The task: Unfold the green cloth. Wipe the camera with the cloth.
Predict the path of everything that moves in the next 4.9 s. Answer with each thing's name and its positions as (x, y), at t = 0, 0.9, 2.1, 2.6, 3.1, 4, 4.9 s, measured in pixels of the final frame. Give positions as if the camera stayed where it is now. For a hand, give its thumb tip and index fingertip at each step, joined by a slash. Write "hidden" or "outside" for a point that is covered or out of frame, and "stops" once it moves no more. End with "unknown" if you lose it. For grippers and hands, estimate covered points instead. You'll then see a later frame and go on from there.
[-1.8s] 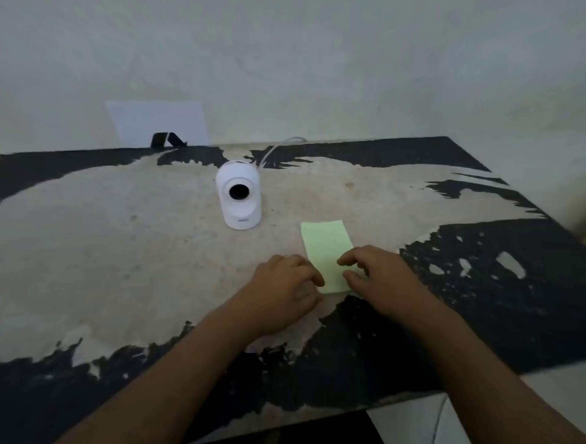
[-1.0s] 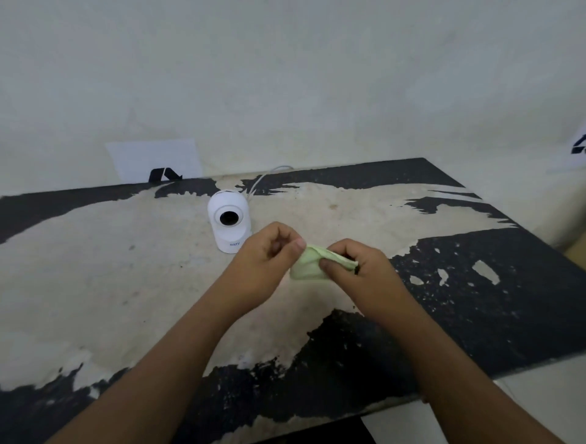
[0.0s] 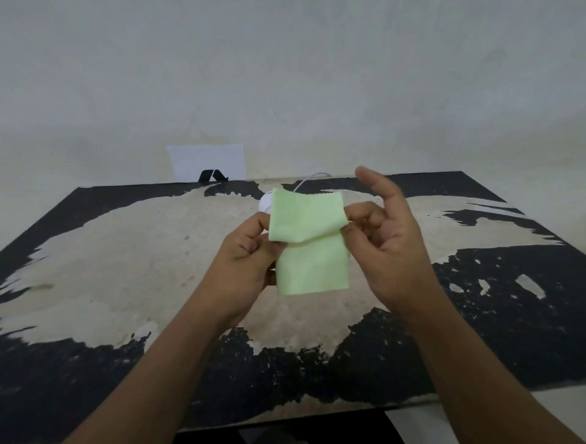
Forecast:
light green cloth: (310, 243) (292, 259) hidden (290, 193) (292, 196) (275, 247) (254, 214)
left hand: (282, 236)/(293, 233) (282, 237)/(292, 235) (285, 235)/(262, 207) (284, 236)/(261, 208) (284, 237)/(262, 210) (269, 236)/(273, 244) (260, 219)/(270, 211)
right hand: (343, 227)/(355, 175) (313, 228)/(294, 234) (284, 194)/(291, 190) (292, 192)/(296, 187) (295, 189)/(292, 190) (278, 237)/(276, 217) (289, 201)/(288, 199)

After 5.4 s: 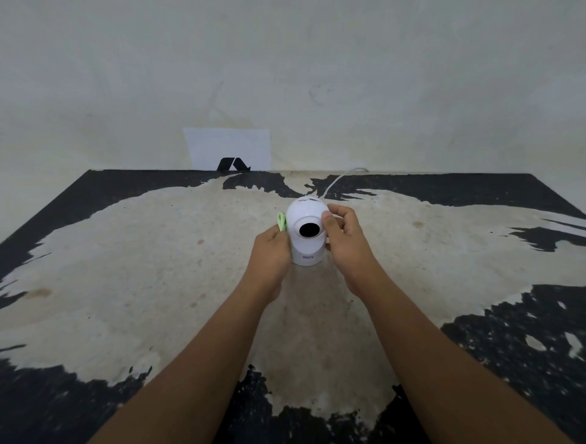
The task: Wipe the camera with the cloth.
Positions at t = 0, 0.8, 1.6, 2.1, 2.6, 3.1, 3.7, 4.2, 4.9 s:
light green cloth: (282, 222) (286, 213) (318, 257) (356, 195) (292, 209) (303, 209) (322, 233) (337, 252) (277, 242)
left hand: (287, 234)/(304, 227) (285, 224)/(300, 210) (308, 241)/(325, 243) (314, 252)/(286, 213) (313, 252)/(291, 223) (305, 243)/(295, 225) (314, 253)/(292, 221) (312, 258)/(289, 224) (271, 238)/(274, 232)
right hand: (325, 213)/(325, 208) (325, 213)/(325, 208) (323, 241)/(316, 237) (361, 188)/(351, 185) (274, 216)/(279, 204) (281, 224)/(299, 194) (307, 180)/(301, 201) (344, 247)/(335, 252) (334, 234)/(328, 227)

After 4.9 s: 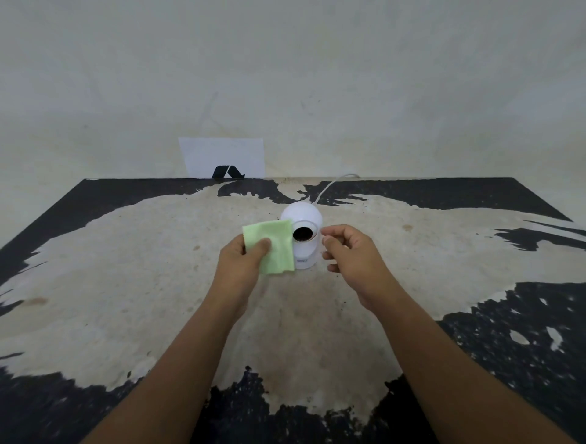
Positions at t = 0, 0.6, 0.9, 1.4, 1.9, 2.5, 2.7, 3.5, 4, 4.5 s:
light green cloth: (272, 246) (295, 253) (315, 257) (315, 255) (295, 255) (315, 261) (306, 271) (281, 273) (281, 266) (311, 260)
left hand: (266, 243)/(269, 237) (291, 244)/(281, 238) (314, 245)/(284, 227) (312, 245)/(285, 231) (290, 245)/(286, 232) (313, 251)/(278, 230) (303, 260)/(280, 236) (287, 205)/(293, 212) stops
right hand: (326, 237)/(320, 231) (316, 207)/(311, 210) (313, 208)/(312, 213) (314, 207)/(313, 212) (315, 207)/(315, 213) (315, 208)/(313, 212) (316, 212)/(312, 210) (290, 259)/(319, 218) (296, 257)/(319, 223) (319, 243)/(318, 225)

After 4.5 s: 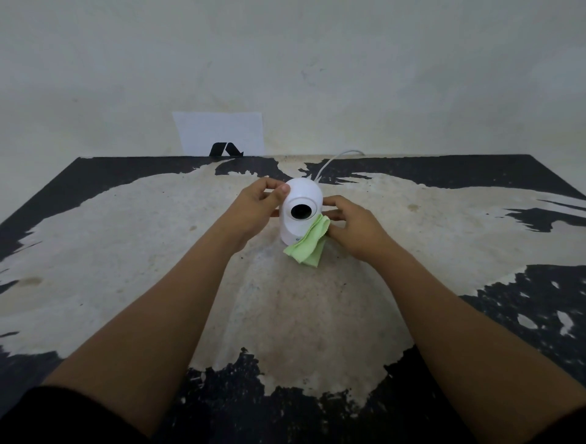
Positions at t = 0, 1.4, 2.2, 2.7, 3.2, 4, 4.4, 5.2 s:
light green cloth: (310, 241) (275, 249) (311, 246) (296, 218) (318, 223) (304, 216) (307, 235) (304, 240)
left hand: (287, 185)/(290, 191) (287, 186)/(288, 193) (315, 262)/(300, 208) (284, 201)/(279, 202) (319, 208)/(285, 186) (302, 195)/(282, 191) (316, 218)/(284, 188) (305, 221)/(275, 206)
right hand: (319, 223)/(318, 204) (285, 235)/(313, 206) (309, 230)/(311, 232) (317, 182)/(307, 180) (315, 184)/(309, 180) stops

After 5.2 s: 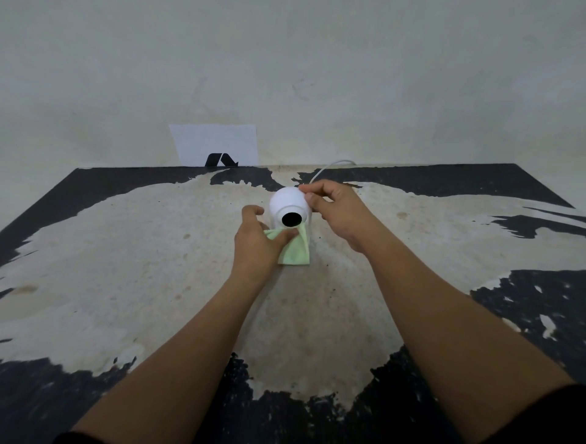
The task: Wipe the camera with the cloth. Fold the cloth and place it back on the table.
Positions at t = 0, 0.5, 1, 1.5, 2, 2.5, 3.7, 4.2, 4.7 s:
light green cloth: (294, 247) (289, 221) (295, 179) (286, 185) (318, 223) (334, 268) (382, 269) (378, 277) (353, 273)
left hand: (295, 228)/(266, 214) (281, 198)/(287, 201) (278, 199)/(266, 196) (277, 198)/(272, 188) (278, 200)/(283, 188) (314, 248)/(304, 217) (344, 248)/(346, 250) (381, 307)/(383, 304) (312, 274)/(314, 277)
right hand: (307, 197)/(298, 190) (292, 218)/(294, 189) (304, 183)/(288, 172) (290, 156)/(281, 189) (312, 214)/(304, 221) (336, 255)/(329, 255) (417, 249)/(415, 251) (357, 237)/(351, 241) (340, 268)/(347, 257)

